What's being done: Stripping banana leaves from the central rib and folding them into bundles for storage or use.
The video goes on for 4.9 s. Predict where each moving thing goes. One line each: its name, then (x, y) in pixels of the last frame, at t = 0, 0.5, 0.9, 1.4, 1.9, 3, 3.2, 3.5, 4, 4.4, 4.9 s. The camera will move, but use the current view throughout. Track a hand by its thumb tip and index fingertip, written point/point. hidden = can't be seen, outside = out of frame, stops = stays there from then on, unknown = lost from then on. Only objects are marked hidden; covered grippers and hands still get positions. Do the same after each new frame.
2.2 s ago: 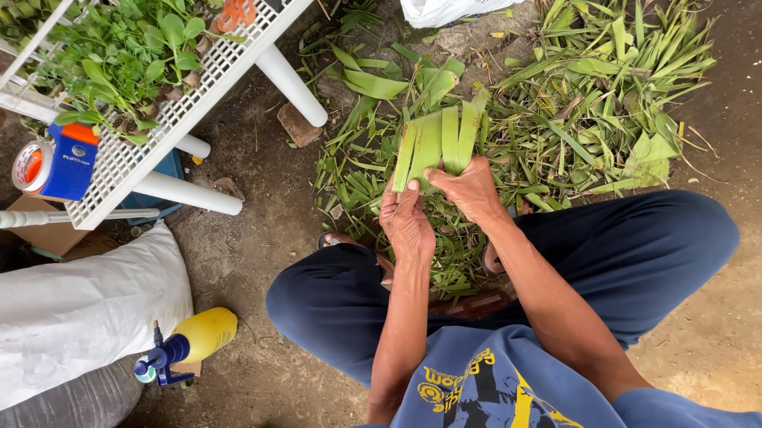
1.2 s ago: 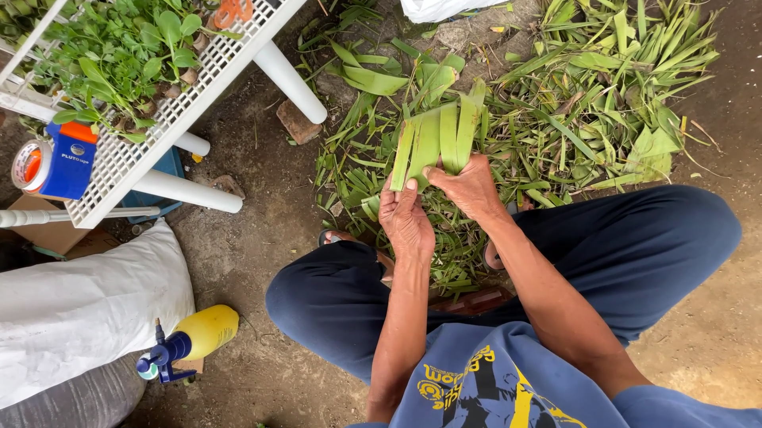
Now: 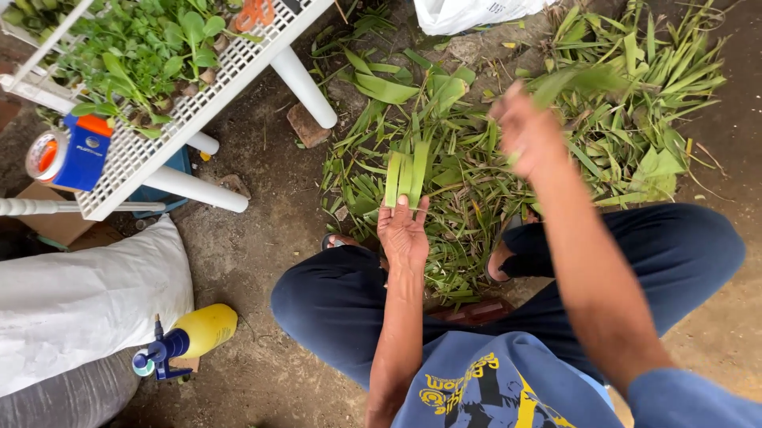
banana leaf piece: (406, 176) (408, 164) (406, 157) (421, 165) (440, 161) (422, 170) (425, 181) (423, 167) (396, 211) (432, 193) (436, 158)
bundle of banana leaf strips: (560, 86) (479, 146) (524, 140) (457, 166) (502, 114) (489, 158) (469, 168) (449, 147) (516, 141) (474, 169) (487, 146)
left hand: (402, 199)/(392, 190) (403, 192)/(403, 185) (400, 195)/(402, 188) (405, 201)/(407, 195) (405, 205)/(405, 200) (407, 207)/(426, 204) (407, 206)/(432, 204) (414, 200)/(439, 199) (416, 197)/(428, 208) (460, 210)/(449, 232) (444, 207)/(429, 209)
right hand: (509, 88)/(506, 101) (444, 164)/(453, 169) (503, 140)/(507, 144) (430, 188)/(436, 187) (481, 116)/(478, 103) (429, 178)/(437, 180) (427, 186)/(436, 185) (425, 184)/(433, 180) (488, 161)/(494, 157) (451, 178)/(457, 195) (446, 189)/(468, 179)

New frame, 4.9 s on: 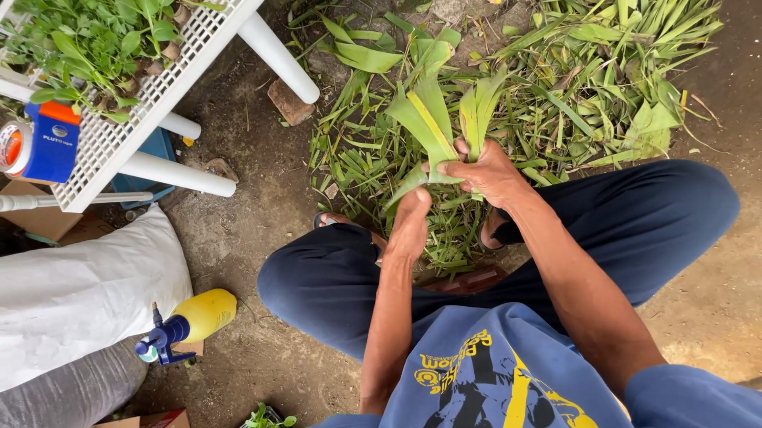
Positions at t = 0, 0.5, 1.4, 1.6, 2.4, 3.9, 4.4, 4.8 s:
banana leaf piece: (425, 133) (409, 147) (363, 132) (347, 124) (380, 117) (401, 118) (395, 122) (395, 119)
bundle of banana leaf strips: (477, 119) (463, 119) (471, 106) (497, 96) (459, 91) (472, 98) (470, 99) (466, 100)
left hand: (434, 185)/(420, 188) (408, 172)/(414, 192) (386, 157)/(370, 171) (371, 145)/(355, 165) (410, 148)/(389, 159) (403, 164)/(386, 148) (410, 162)/(387, 142) (414, 160)/(394, 147)
right hand: (435, 166)/(457, 155) (437, 168)/(456, 159) (435, 139)/(455, 141) (454, 130)/(466, 136) (430, 126)/(427, 130) (434, 147)/(433, 136) (434, 151)/(431, 137) (432, 156)/(431, 140)

